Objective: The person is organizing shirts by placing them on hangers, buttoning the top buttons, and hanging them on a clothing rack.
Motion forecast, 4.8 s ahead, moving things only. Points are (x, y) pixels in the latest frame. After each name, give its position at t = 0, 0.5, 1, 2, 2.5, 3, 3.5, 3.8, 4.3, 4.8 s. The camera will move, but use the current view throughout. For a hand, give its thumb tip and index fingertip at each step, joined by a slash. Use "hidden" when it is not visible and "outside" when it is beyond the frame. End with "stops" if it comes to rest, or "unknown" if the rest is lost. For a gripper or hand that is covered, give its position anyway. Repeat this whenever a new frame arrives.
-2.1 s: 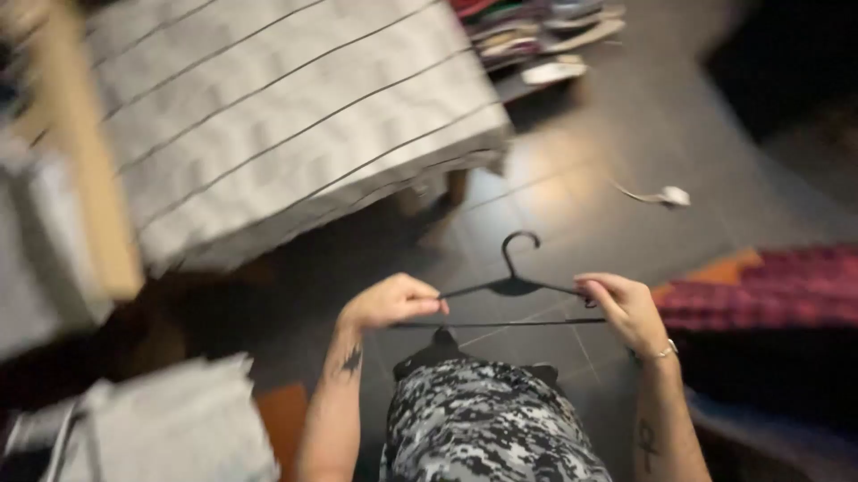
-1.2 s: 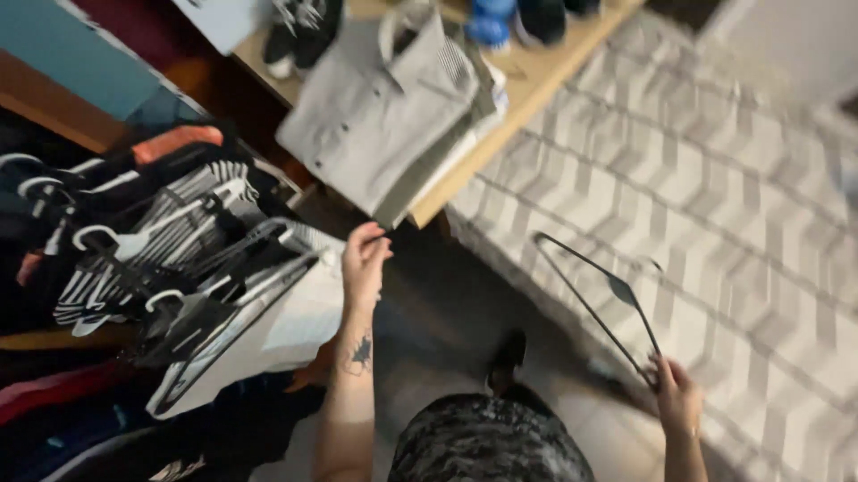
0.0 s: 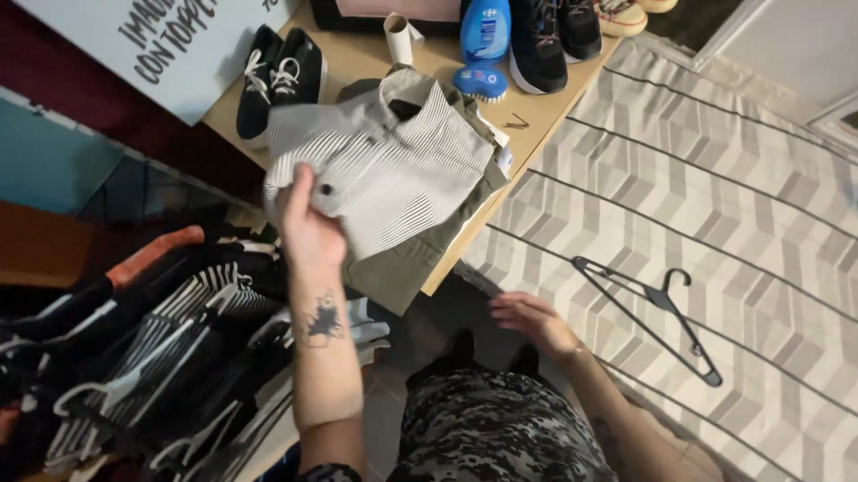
black plastic hanger: (653, 307) (653, 307) (653, 307) (653, 307) (653, 307) (653, 307) (653, 307) (653, 307) (653, 307) (737, 334)
white pinstriped shirt with dark buttons: (379, 167) (545, 328) (650, 347) (626, 287) (621, 288) (614, 295) (620, 288) (618, 292) (625, 285) (621, 291)
left hand: (299, 150)/(302, 170) (493, 351)/(453, 311) (641, 379)/(620, 362) (655, 272)/(661, 256) (658, 265)/(654, 261) (642, 278)/(640, 276) (657, 268)/(658, 269) (645, 277)/(648, 277) (657, 264)/(660, 264) (672, 236)/(707, 223)
right hand: (517, 304)/(502, 297) (598, 289)/(578, 279) (725, 348)/(693, 335) (644, 298)/(653, 280) (654, 275)/(659, 262) (645, 280)/(650, 275) (650, 275)/(656, 272) (649, 281)/(662, 278) (661, 282)/(658, 269) (706, 323)/(719, 322)

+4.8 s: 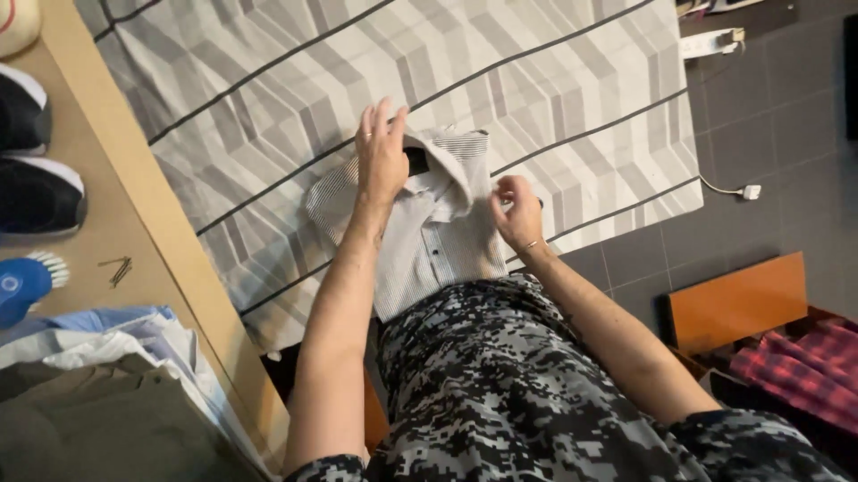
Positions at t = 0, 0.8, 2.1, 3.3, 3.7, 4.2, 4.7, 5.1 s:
black plastic hanger: (547, 193) (606, 173) (713, 455) outside outside outside outside outside
white pinstriped shirt with dark buttons: (418, 225) (417, 242) (577, 459) outside outside outside outside (618, 465)
left hand: (395, 148)/(403, 110) (361, 196)/(358, 187) outside outside outside outside outside (683, 466)/(689, 465)
right hand: (492, 195)/(499, 182) (600, 253)/(586, 249) (658, 481)/(671, 443) outside outside outside outside outside

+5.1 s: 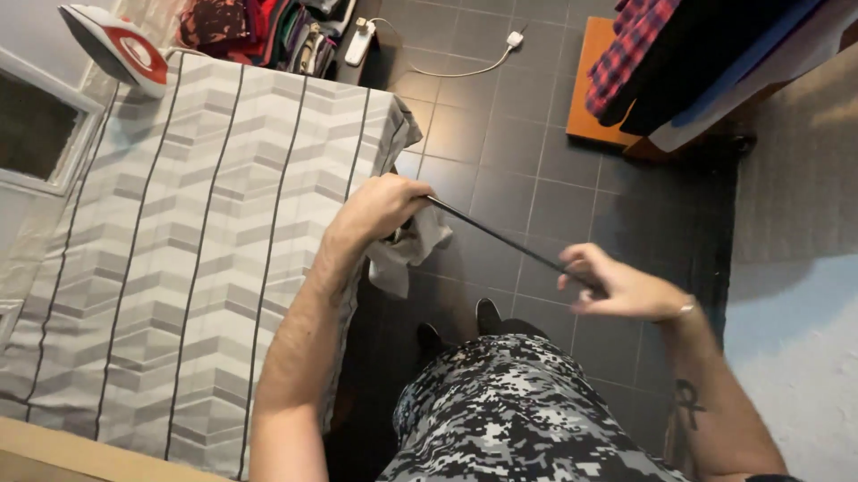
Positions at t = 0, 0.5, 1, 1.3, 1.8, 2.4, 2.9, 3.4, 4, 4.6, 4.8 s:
black plastic hanger: (523, 250) (503, 286) (488, 252) (510, 223) (541, 221) (542, 192) (530, 181) (519, 172) (484, 189) (515, 202) (522, 197)
white pinstriped shirt with dark buttons: (406, 248) (402, 224) (435, 216) (476, 185) (526, 173) (537, 164) (541, 153) (547, 151) (464, 228) (499, 235) (516, 237)
left hand: (426, 200)/(437, 195) (404, 177)/(398, 165) (425, 192)/(422, 183) (484, 255)/(488, 218) (463, 261)/(476, 251) (471, 255)/(474, 239) (479, 243)/(477, 227) (477, 221)/(467, 197) (444, 217)/(449, 202) (468, 216)/(473, 212) (479, 212)/(483, 209)
right hand: (573, 312)/(560, 264) (525, 311)/(501, 294) (492, 280)/(483, 259) (496, 245)/(487, 257) (498, 239)/(507, 214) (549, 152)/(537, 142) (551, 120)/(564, 121) (477, 167)/(499, 155) (533, 177)/(541, 139) (551, 184)/(540, 180) (560, 179)/(561, 167)

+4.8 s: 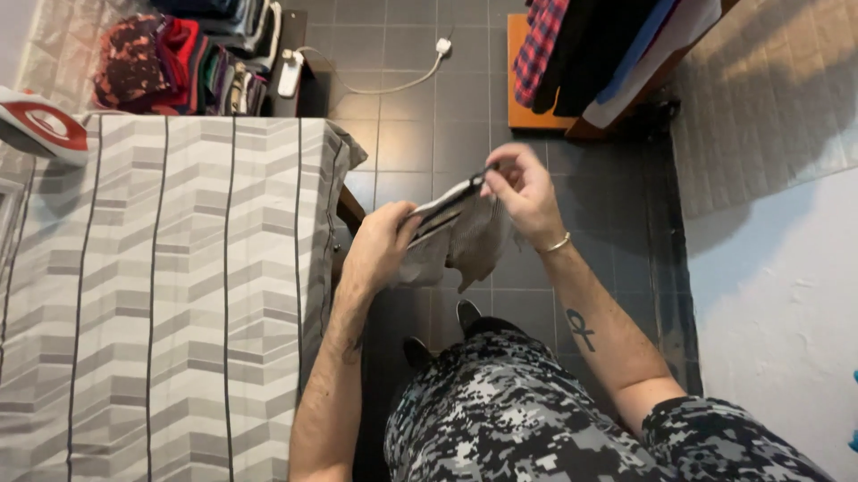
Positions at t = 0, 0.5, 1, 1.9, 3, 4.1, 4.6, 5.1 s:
black plastic hanger: (456, 198) (482, 211) (466, 224) (446, 233) (483, 244) (505, 211) (484, 279) (418, 230)
white pinstriped shirt with dark buttons: (459, 238) (486, 179) (473, 206) (433, 227) (369, 282) (438, 264) (383, 228) (368, 200)
left hand: (418, 221)/(423, 217) (437, 238)/(443, 212) (379, 286)/(392, 261) (363, 287)/(365, 276) (418, 278)/(425, 276) (415, 255)/(423, 225) (364, 223)/(366, 200) (359, 239)/(347, 200)
right hand: (487, 175)/(485, 164) (446, 201)/(436, 207) (418, 203)/(439, 217) (415, 225)/(412, 228) (509, 227)/(497, 246) (531, 234)/(486, 235) (507, 298)/(479, 295) (421, 245)/(413, 245)

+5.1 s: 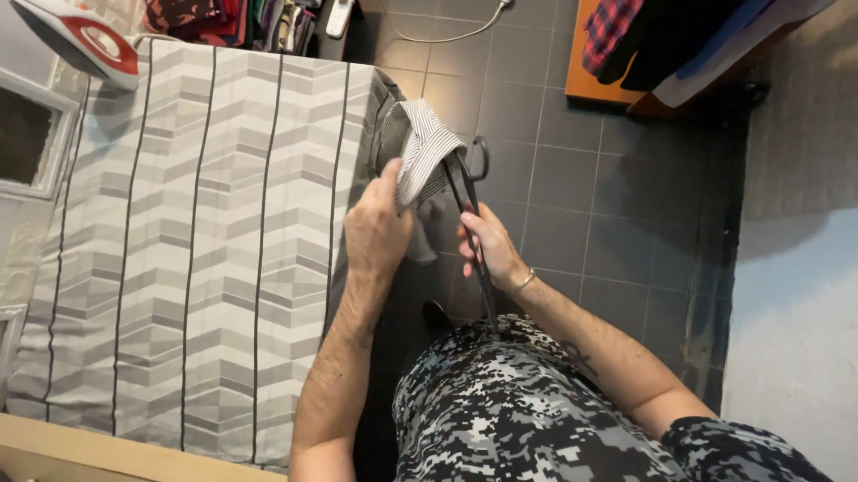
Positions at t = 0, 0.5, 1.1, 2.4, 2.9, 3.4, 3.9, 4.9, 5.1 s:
black plastic hanger: (464, 198) (472, 214) (469, 175) (479, 180) (505, 163) (482, 178) (446, 166) (424, 162) (419, 164)
white pinstriped shirt with dark buttons: (418, 161) (419, 212) (449, 142) (481, 146) (508, 136) (517, 148) (436, 225) (431, 222) (428, 238)
left hand: (404, 201)/(397, 158) (375, 175)/(386, 158) (428, 248)/(421, 234) (426, 252)/(415, 227) (419, 240)/(414, 238) (449, 231)/(443, 220) (416, 215)/(416, 201) (322, 264)/(329, 246) (311, 284)/(311, 280)
right hand: (465, 214)/(456, 212) (473, 241)/(457, 236) (465, 161)/(452, 149) (464, 180)/(470, 160) (480, 165)/(490, 150) (445, 201)/(471, 175) (491, 146)/(507, 101) (409, 111)/(411, 121) (390, 104)/(392, 107)

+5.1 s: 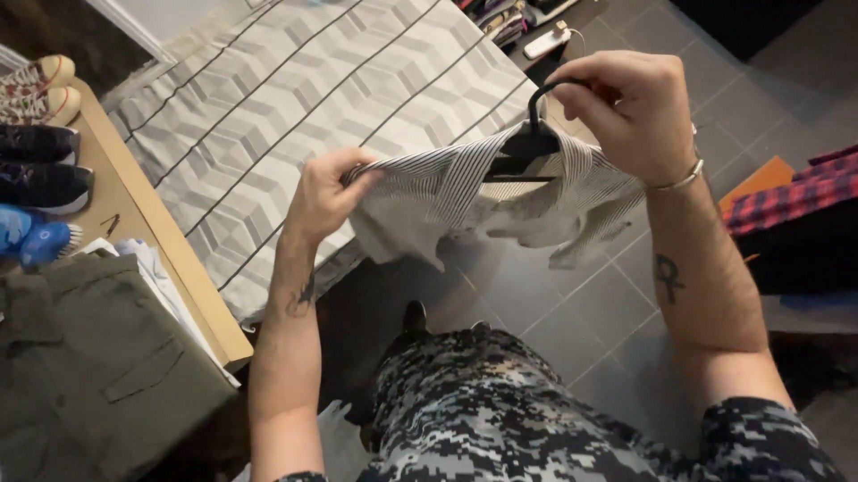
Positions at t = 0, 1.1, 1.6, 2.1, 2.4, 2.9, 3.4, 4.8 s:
black plastic hanger: (528, 150) (296, 104) (313, 120) (306, 121) stops
white pinstriped shirt with dark buttons: (489, 208) (335, 169) (350, 171) stops
left hand: (382, 173)/(384, 172) (246, 161)/(246, 166) (270, 165)/(267, 164) (321, 153)/(322, 150) (324, 151)/(324, 144) (323, 146)/(321, 145) (329, 146)/(329, 143) (336, 160)/(337, 156)
right hand: (548, 87)/(548, 90) (372, 86)/(374, 83) (375, 97)/(375, 98) (340, 149)/(349, 151) (346, 150)/(360, 151) (339, 148)/(349, 149) (334, 153)/(343, 153) (330, 155)/(334, 148)

